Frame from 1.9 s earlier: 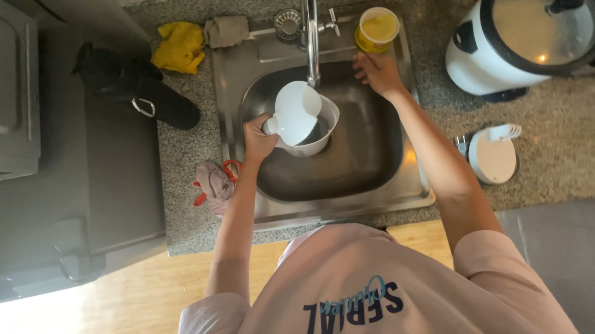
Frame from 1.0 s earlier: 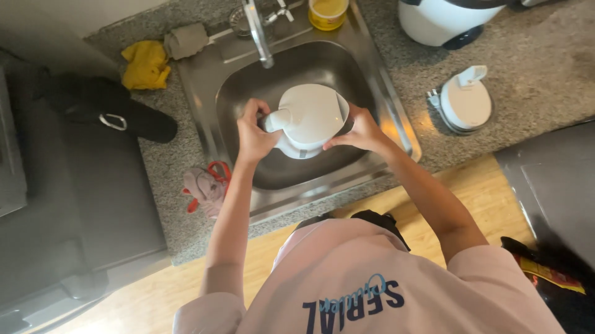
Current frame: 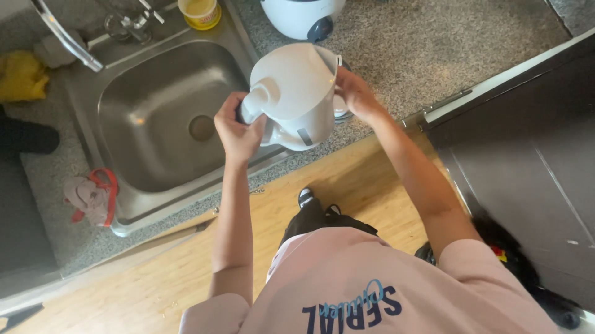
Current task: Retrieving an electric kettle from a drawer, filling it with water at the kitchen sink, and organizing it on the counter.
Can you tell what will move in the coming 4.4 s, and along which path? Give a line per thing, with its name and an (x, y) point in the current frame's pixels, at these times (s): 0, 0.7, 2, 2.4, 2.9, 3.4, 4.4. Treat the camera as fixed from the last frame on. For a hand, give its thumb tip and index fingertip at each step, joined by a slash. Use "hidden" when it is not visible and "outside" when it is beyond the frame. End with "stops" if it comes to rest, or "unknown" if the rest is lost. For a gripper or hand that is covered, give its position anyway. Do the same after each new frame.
white electric kettle: (295, 96) (254, 103) (278, 100) (313, 75) (356, 60) (360, 47) (397, 9)
round white kettle base with gray cord: (341, 108) (341, 108) (353, 74) (459, 17) (449, 8) (430, 10) (454, 8)
left hand: (262, 111)/(255, 102) (234, 132)/(222, 126) (261, 128)/(252, 122) (294, 107)/(285, 99) (336, 87)/(328, 76) (341, 74)/(332, 65) (382, 38)/(372, 31)
right hand: (342, 86)/(319, 67) (295, 95)/(256, 108) (332, 101)/(374, 49) (461, 20)/outside (427, 6)/(468, 7) (392, 26)/outside (434, 55)/(433, 39)

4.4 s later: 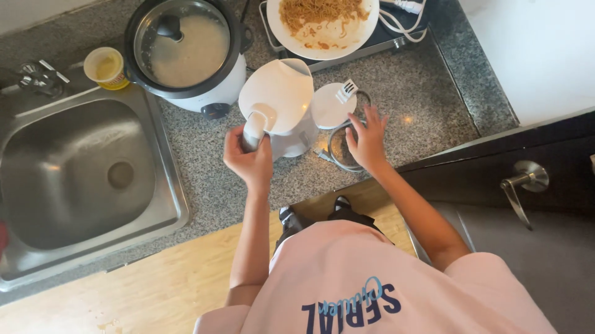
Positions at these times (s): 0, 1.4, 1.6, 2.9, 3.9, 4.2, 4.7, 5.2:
white electric kettle: (279, 106) (286, 102) (290, 103) (325, 74) (354, 74) (344, 82) (362, 63) (382, 56)
round white kettle base with gray cord: (333, 105) (333, 105) (333, 105) (333, 105) (343, 130) (340, 132) (339, 119) (341, 117)
left hand: (263, 134)/(251, 128) (295, 153)/(291, 137) (259, 143)/(255, 135) (276, 101)/(315, 104) (319, 119)/(321, 117) (314, 125)/(317, 126) (332, 135)/(331, 118) (334, 147)/(341, 134)
right hand: (346, 133)/(344, 118) (291, 140)/(295, 132) (298, 124)/(306, 123) (371, 68)/(376, 53) (414, 30)/(397, 43) (394, 31)/(380, 47) (428, 8)/(428, 9) (457, 7)/(463, 4)

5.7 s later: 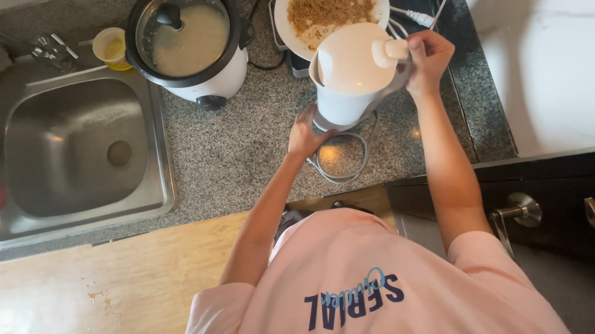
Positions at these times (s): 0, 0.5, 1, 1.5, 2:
white electric kettle: (355, 74) (345, 85) (344, 85) (342, 80) (342, 80)
left hand: (339, 133)/(315, 103) (334, 133)/(309, 103) (327, 133)/(307, 100) (322, 127)/(302, 97) (313, 166)/(308, 149)
right hand: (416, 43)/(409, 46) (396, 56)/(393, 59) (397, 52)/(388, 61) (395, 91)/(396, 82) (371, 123)/(373, 116)

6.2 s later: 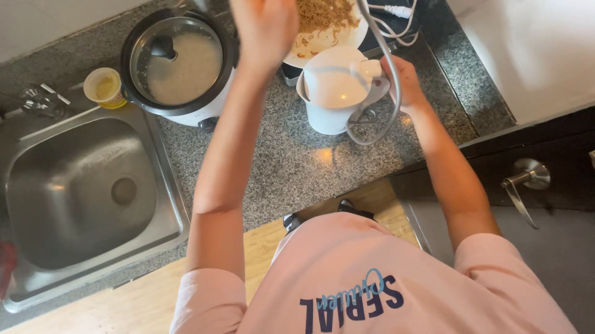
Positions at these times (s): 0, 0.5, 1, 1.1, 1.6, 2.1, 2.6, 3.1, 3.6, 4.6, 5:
white electric kettle: (337, 89) (345, 92) (345, 92) (345, 92) (345, 92) (345, 92) (345, 92) (345, 92) (345, 92) (335, 77) (332, 87)
white plate of noodles: (325, 24) (325, 24) (325, 24) (325, 24) (325, 24) (315, 21) (321, 21) outside (446, 13) (447, 89) (447, 95)
right hand: (386, 61)/(373, 67) (476, 72)/(426, 55) (452, 31)/(447, 27) (439, 11)/(438, 4) (368, 11)/(359, 17) (361, 44)/(359, 46) (367, 41)/(361, 34) outside (511, 36)/(504, 25) (493, 129)/(490, 113) (494, 132)/(491, 118)

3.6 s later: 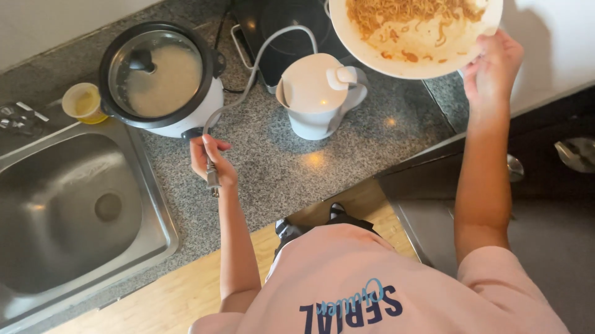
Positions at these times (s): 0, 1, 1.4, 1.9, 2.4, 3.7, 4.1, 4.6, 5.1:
white electric kettle: (316, 95) (310, 87) (309, 97) (305, 102) (304, 106) (288, 107) (282, 106) (272, 97) (265, 99)
white plate of noodles: (416, 20) (424, 94) (426, 98) (417, 108) (389, 118) (359, 118) stops
left hand: (206, 135)/(216, 142) (337, 100)/(284, 88) (328, 112)/(279, 92) (311, 122)/(269, 81) (310, 127)/(275, 88) (303, 128)/(264, 102) (292, 130)/(254, 105) (266, 132)/(244, 110) (251, 128)/(231, 111)
right hand: (482, 38)/(474, 28) (472, 130)/(468, 114) (473, 132)/(470, 118) (462, 136)/(460, 122) (431, 138)/(428, 127) (328, 130)/(325, 116) (317, 114)/(318, 121) (326, 100)/(317, 101) (320, 96)/(310, 100)

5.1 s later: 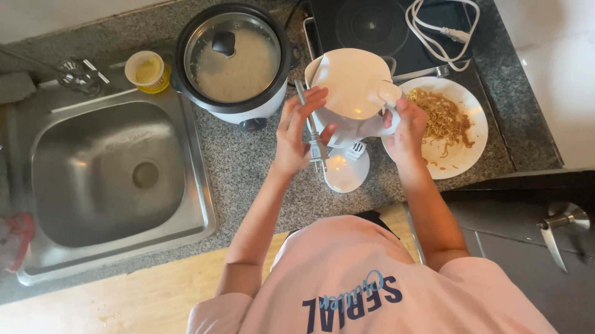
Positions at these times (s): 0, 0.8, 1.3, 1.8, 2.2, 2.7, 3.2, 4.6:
white electric kettle: (351, 96) (392, 99) (422, 108) (434, 101) (435, 107) (389, 109) (361, 102) (395, 48)
round white kettle base with gray cord: (345, 169) (348, 163) (342, 158) (350, 146) (339, 132) (309, 135) (304, 121) (328, 114)
left hand: (335, 125)/(322, 104) (360, 183)/(325, 147) (353, 178)/(319, 150) (365, 168)/(322, 141) (358, 150)/(315, 130) (325, 154)/(293, 132) (326, 135)/(284, 121) (330, 145)/(302, 120)
right hand: (403, 101)/(387, 102) (477, 100)/(440, 86) (511, 120)/(476, 95) (525, 115)/(492, 107) (522, 121)/(486, 109) (460, 120)/(438, 112) (405, 118)/(393, 123) (452, 65)/(435, 62)

